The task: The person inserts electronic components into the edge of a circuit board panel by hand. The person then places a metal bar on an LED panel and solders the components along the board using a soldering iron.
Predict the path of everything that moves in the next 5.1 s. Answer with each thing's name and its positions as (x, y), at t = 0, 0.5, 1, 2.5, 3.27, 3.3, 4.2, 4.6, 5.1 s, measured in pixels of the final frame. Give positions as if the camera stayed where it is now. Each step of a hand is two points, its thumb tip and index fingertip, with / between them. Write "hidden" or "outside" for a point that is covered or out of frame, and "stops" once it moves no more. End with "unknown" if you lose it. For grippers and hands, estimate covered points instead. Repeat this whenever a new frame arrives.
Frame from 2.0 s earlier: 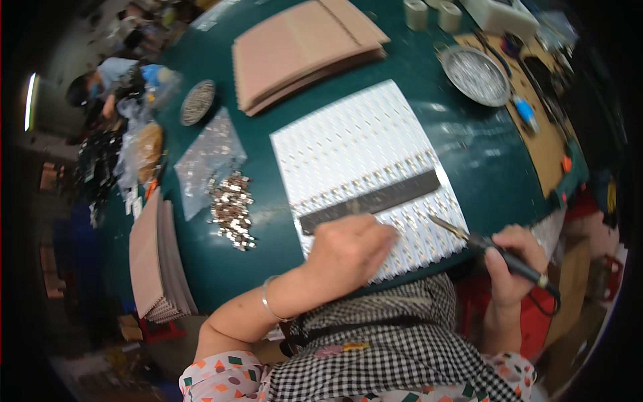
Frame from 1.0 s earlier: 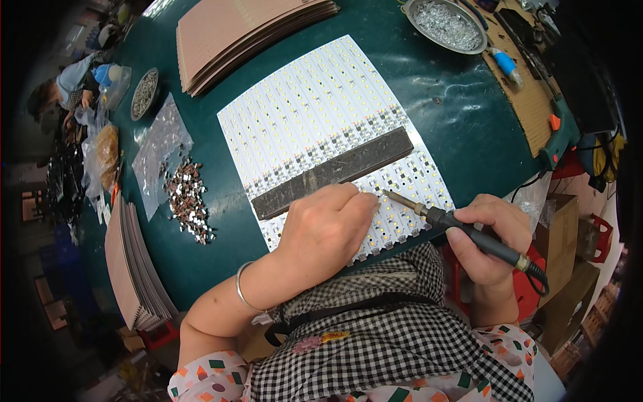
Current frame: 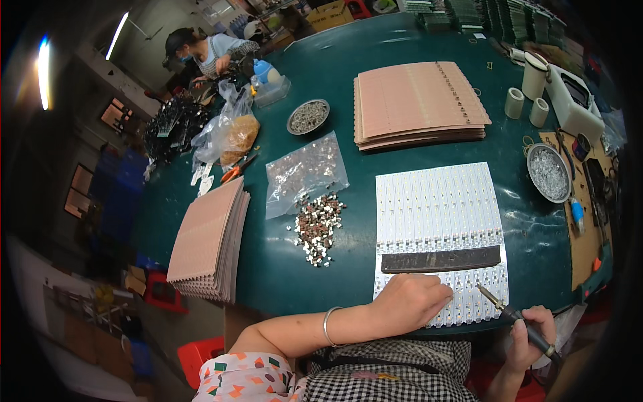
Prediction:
black-handled soldering iron: (516, 319) (521, 304) (528, 318) (497, 323) (489, 325) (489, 325) (495, 322) (479, 326) (479, 326)
thin solder wire: hidden hidden hidden (455, 292) (443, 296) (443, 296) (433, 293) stops
left hand: (445, 300)/(442, 295) (451, 296)/(438, 296) (442, 303)/(439, 299) (442, 299)/(446, 294) (430, 301)/(434, 298) (429, 301)/(434, 298) (423, 295)/(422, 292) stops
right hand: (520, 322)/(526, 314) (529, 309)/(533, 306) (532, 321)/(537, 313) (493, 326)/(505, 316) (486, 330)/(499, 319) (485, 331)/(498, 320) (496, 330)/(510, 317) (475, 332)/(488, 321) (476, 335)/(490, 323)

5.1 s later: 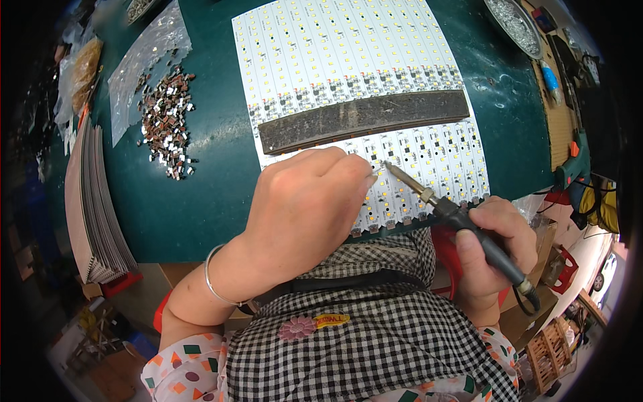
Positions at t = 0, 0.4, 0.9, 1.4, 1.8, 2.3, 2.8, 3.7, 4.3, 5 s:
black-handled soldering iron: (459, 220) (460, 223) (445, 224) (499, 198) (549, 89) (456, 223) (431, 227) (551, 149) (483, 212) (415, 233)
thin solder wire: (377, 172) (353, 175) (359, 171) (345, 171) (347, 172) (336, 179) (341, 180) (317, 177) (324, 186) (327, 182)
left hand: (355, 180)/(356, 178) (331, 186)/(333, 183) (343, 180)/(343, 177) (334, 179)/(331, 177) (326, 185)/(325, 185) (318, 191)/(321, 188) (323, 193)/(327, 187) (300, 185)/(299, 186) (310, 197)/(306, 197) (312, 194)/(308, 192)
right hand: (456, 234)/(476, 215) (461, 237)/(481, 215) (440, 234)/(460, 215) (508, 212)/(519, 188) (539, 76)/(548, 67) (468, 242)/(488, 214) (429, 242)/(447, 225) (548, 161)/(556, 145) (495, 240)/(509, 207) (411, 252)/(433, 231)

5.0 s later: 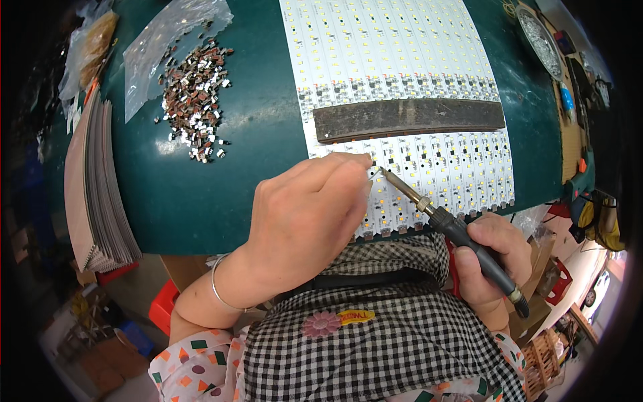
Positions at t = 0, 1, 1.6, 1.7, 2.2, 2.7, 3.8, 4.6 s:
black-handled soldering iron: (455, 231) (448, 234) (437, 239) (436, 240) (485, 217) (575, 118) (427, 239) (455, 234)
thin solder wire: (374, 176) (359, 179) (360, 175) (362, 177) hidden hidden hidden hidden
left hand: (356, 187)/(356, 185) (338, 188)/(346, 183) (343, 187)/(355, 179) (343, 187)/(355, 179) (340, 189)/(348, 184) (335, 190)/(339, 189) (325, 188)/(327, 187) (314, 197)/(318, 194)
right hand: (450, 250)/(472, 230) (443, 255)/(467, 232) (427, 267)/(454, 237) (426, 268)/(452, 242) (490, 241)/(512, 214) (570, 115)/(575, 103) (417, 266)/(439, 237) (452, 263)/(479, 232)

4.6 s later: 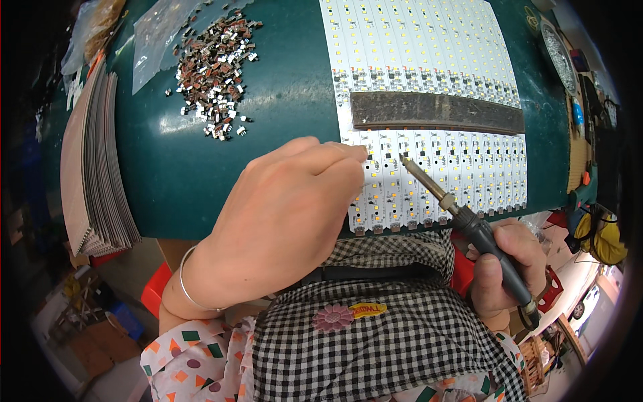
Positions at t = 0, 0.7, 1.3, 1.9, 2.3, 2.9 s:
black-handled soldering iron: (476, 231) (440, 233) (436, 236) (434, 237) (490, 222) (581, 179)
right hand: (472, 259)/(499, 230) (428, 261)/(456, 229) (421, 266)/(452, 231) (419, 268)/(450, 233) (487, 255)/(506, 218) (578, 196)/(587, 154)

